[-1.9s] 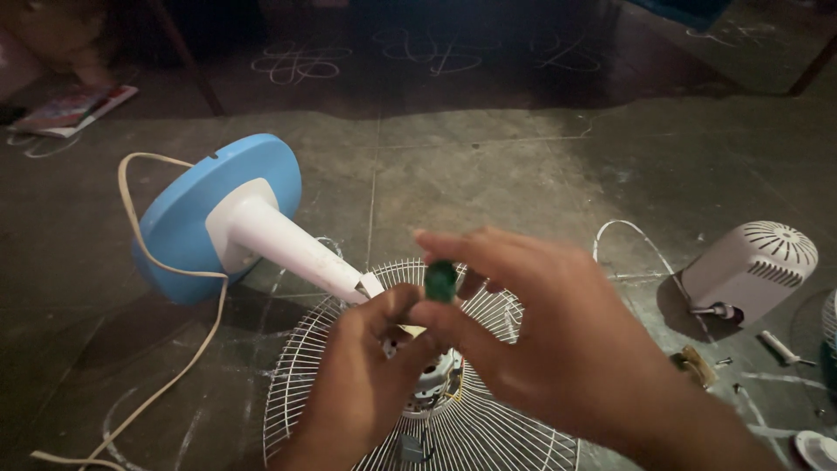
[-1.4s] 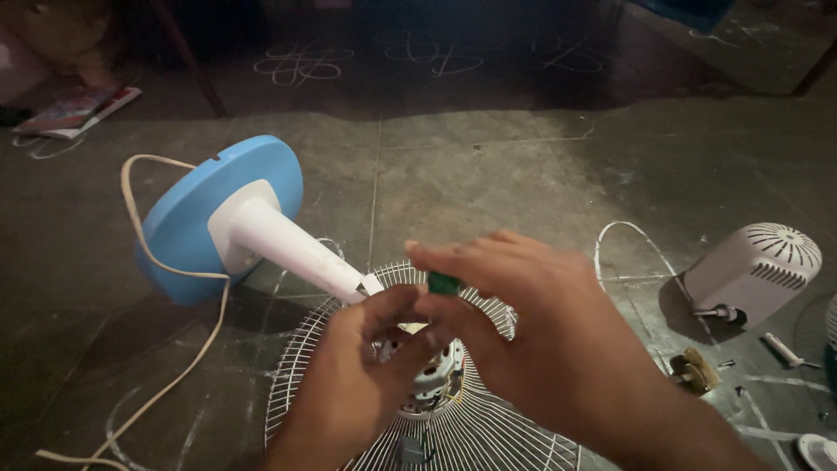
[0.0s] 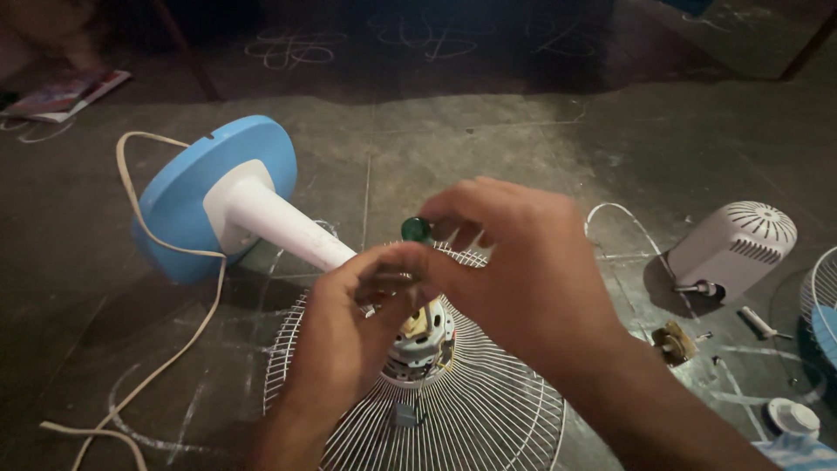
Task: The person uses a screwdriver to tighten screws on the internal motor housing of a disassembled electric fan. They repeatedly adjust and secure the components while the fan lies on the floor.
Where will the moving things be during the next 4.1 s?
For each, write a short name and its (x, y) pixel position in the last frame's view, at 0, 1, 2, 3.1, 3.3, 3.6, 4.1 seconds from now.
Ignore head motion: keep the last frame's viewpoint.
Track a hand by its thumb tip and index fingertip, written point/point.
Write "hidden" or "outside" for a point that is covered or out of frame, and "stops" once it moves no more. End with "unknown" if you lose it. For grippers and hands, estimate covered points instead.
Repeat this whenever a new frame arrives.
green-handled screwdriver: (416, 234) (436, 249) (427, 254) (428, 244) (423, 247) (431, 252) (424, 248)
left hand: (424, 293)/(427, 259) (433, 291)/(436, 268) (425, 303)/(433, 271) (431, 307)/(428, 272) (427, 306)/(425, 272) (432, 317)/(428, 282) (430, 307)/(426, 273)
right hand: (414, 257)/(425, 219) (432, 252)/(428, 216) (427, 275)/(406, 219) (420, 274)/(420, 218) (412, 279)/(415, 217) (413, 278)/(419, 225) (408, 274)/(432, 227)

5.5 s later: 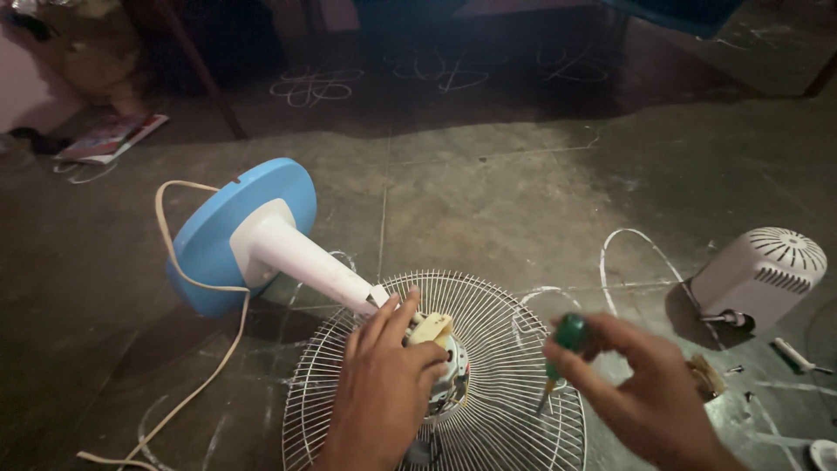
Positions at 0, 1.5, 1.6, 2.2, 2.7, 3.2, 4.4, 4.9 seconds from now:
green-handled screwdriver: (564, 345) (598, 376) (608, 373) (748, 314) (785, 370) (774, 376) (624, 349) (616, 355)
small dark screw: hidden (524, 363) (530, 358) (667, 317) hidden hidden (747, 393) (747, 393)
left hand: (442, 374)/(447, 352) (521, 362)/(526, 345) (526, 363)/(529, 344) (672, 327)/(676, 307) (736, 408)/(725, 349) (719, 397)/(700, 342) (554, 412)/(528, 353) (378, 383)/(338, 313)
right hand: (550, 358)/(553, 331) (538, 380)/(535, 368) (543, 375)/(540, 365) (697, 325)/(688, 335) (759, 389)/(776, 402) (739, 394)/(769, 406) (622, 374)/(627, 341) (609, 369)/(615, 352)

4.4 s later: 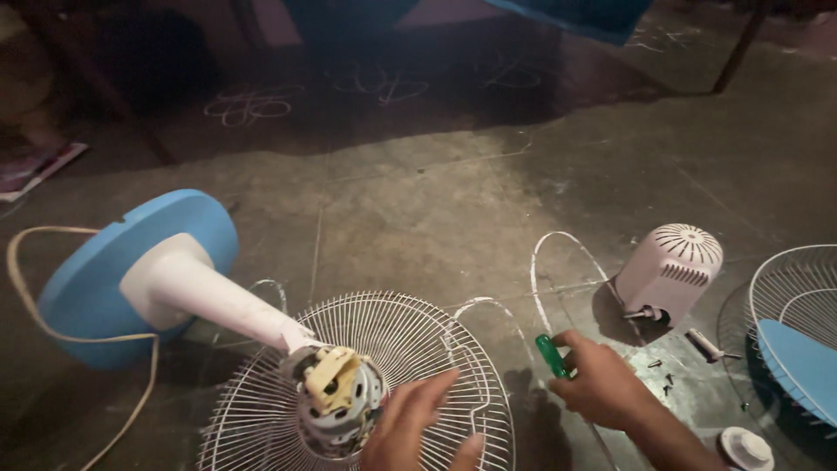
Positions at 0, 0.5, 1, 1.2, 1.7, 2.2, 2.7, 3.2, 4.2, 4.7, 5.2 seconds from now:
green-handled screwdriver: (552, 357) (547, 362) (452, 441) (450, 428) (466, 384) (485, 349) (495, 341) (418, 316) (406, 304) stops
blue and white fan body with rear grille: (290, 338) (290, 338) (290, 338) (292, 336) (289, 346) (297, 361) (298, 359) (261, 371) (276, 363) stops
left hand: (470, 437)/(448, 376) (304, 421)/(259, 350) (271, 357)/(287, 278) (280, 356)/(287, 306) (273, 363)/(282, 314) (283, 383)/(294, 332) (304, 380)/(290, 322) (367, 379)/(370, 348) (376, 405)/(376, 324) (379, 390)/(377, 327) (376, 391)/(378, 329)
right hand: (550, 383)/(556, 348) (540, 377)/(547, 359) (462, 435)/(460, 402) (468, 439)/(455, 401) outside/(460, 365) outside/(472, 334) (486, 370)/(490, 326) (403, 356)/(404, 314) (389, 338)/(394, 295) (389, 341)/(394, 297) (384, 341)/(387, 299)

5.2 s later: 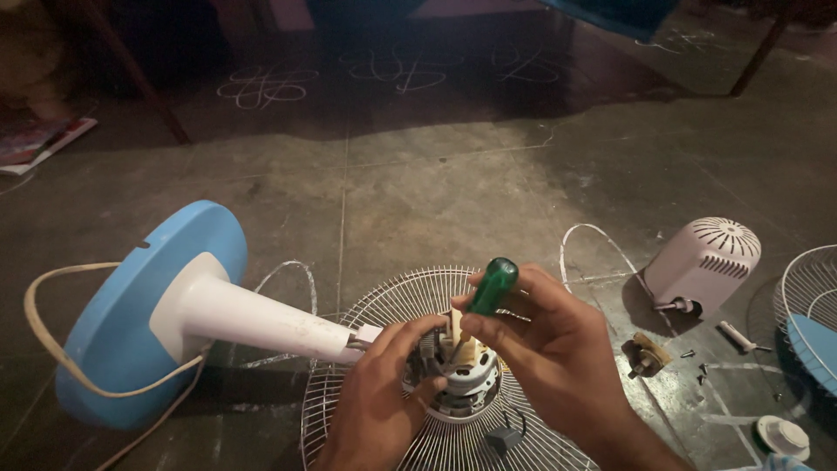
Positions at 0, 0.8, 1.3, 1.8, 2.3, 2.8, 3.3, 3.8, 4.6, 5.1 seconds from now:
green-handled screwdriver: (489, 293) (472, 290) (450, 282) (455, 287) (465, 263) (468, 258) hidden hidden hidden hidden
blue and white fan body with rear grille: (353, 344) (354, 345) (355, 343) (346, 348) (355, 361) (353, 361) (347, 353) (343, 347) (349, 345) (337, 355)
left hand: (461, 377)/(444, 317) (446, 388)/(442, 309) (447, 387)/(444, 316) (456, 334)/(458, 306) (460, 335)/(463, 314) (453, 336)/(463, 313) (459, 346)/(463, 334) (455, 345)/(467, 328) (461, 345)/(472, 328) (455, 347)/(462, 326)
right hand: (474, 327)/(472, 286) (450, 327)/(467, 302) (426, 321)/(446, 297) (440, 332)/(442, 304) (411, 237)/(447, 293) (400, 242)/(461, 286) (404, 257)/(472, 309) (418, 204)/(460, 287) (410, 222)/(467, 294) (384, 250)/(452, 308)

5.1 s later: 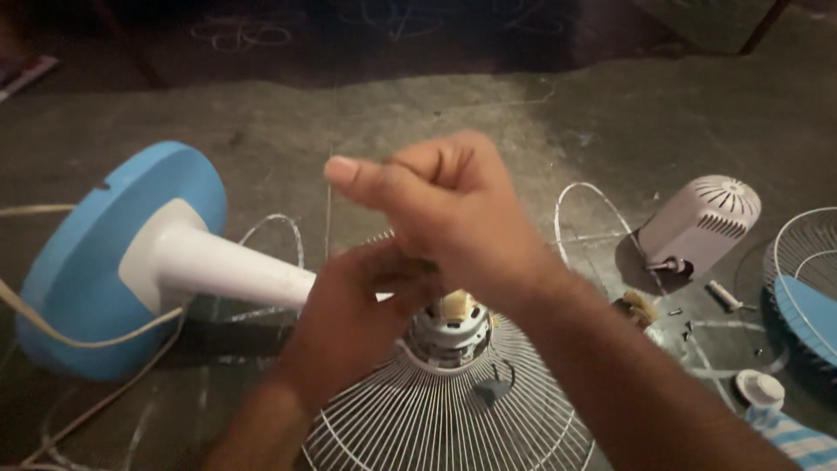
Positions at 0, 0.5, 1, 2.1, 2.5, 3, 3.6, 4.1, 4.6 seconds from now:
green-handled screwdriver: hidden (429, 210) (424, 204) (462, 215) (456, 217) (445, 229) (447, 238) (456, 225) (450, 210)
left hand: (437, 285)/(445, 265) (434, 275)/(438, 262) (424, 272)/(440, 247) (455, 280)/(449, 239) (449, 281)/(454, 243) (449, 285)/(440, 255) (450, 286)/(456, 272) (458, 284)/(461, 265) (451, 269)/(447, 238)
right hand: (358, 171)/(433, 236) (365, 243)/(412, 235) (400, 222)/(430, 200) (423, 232)/(454, 182) (440, 235)/(436, 190) (430, 249)/(405, 213) (428, 270)/(398, 191) (439, 249)/(450, 190) (443, 239)/(444, 158)

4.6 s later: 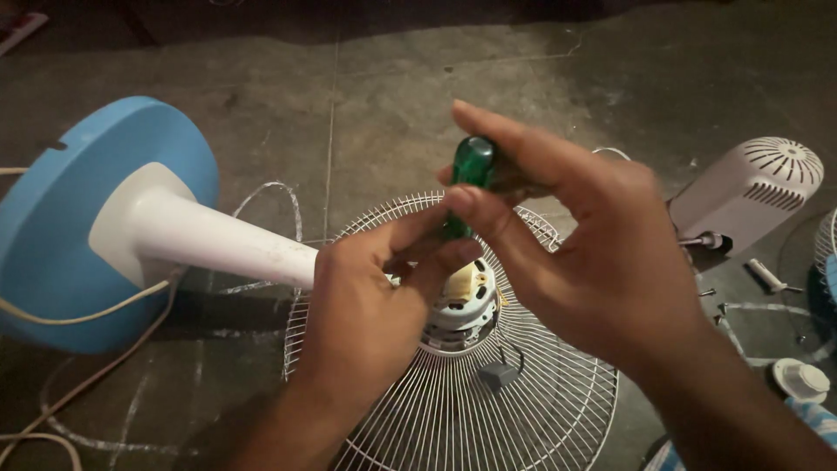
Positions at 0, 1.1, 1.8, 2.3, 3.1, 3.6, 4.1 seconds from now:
green-handled screwdriver: (469, 177) (455, 186) (465, 205) (484, 199) (465, 203) (476, 193) (486, 211)
left hand: (469, 247)/(464, 211) (453, 257)/(465, 227) (468, 259)/(473, 216) (445, 269)/(463, 214) (459, 268)/(462, 226) (472, 262)/(470, 223) (480, 264)/(495, 234)
right hand: (461, 213)/(464, 111) (450, 231)/(490, 182) (462, 243)/(473, 200) (462, 249)/(500, 214) (464, 253)/(466, 212) (458, 230)/(484, 182) (475, 248)/(484, 220)

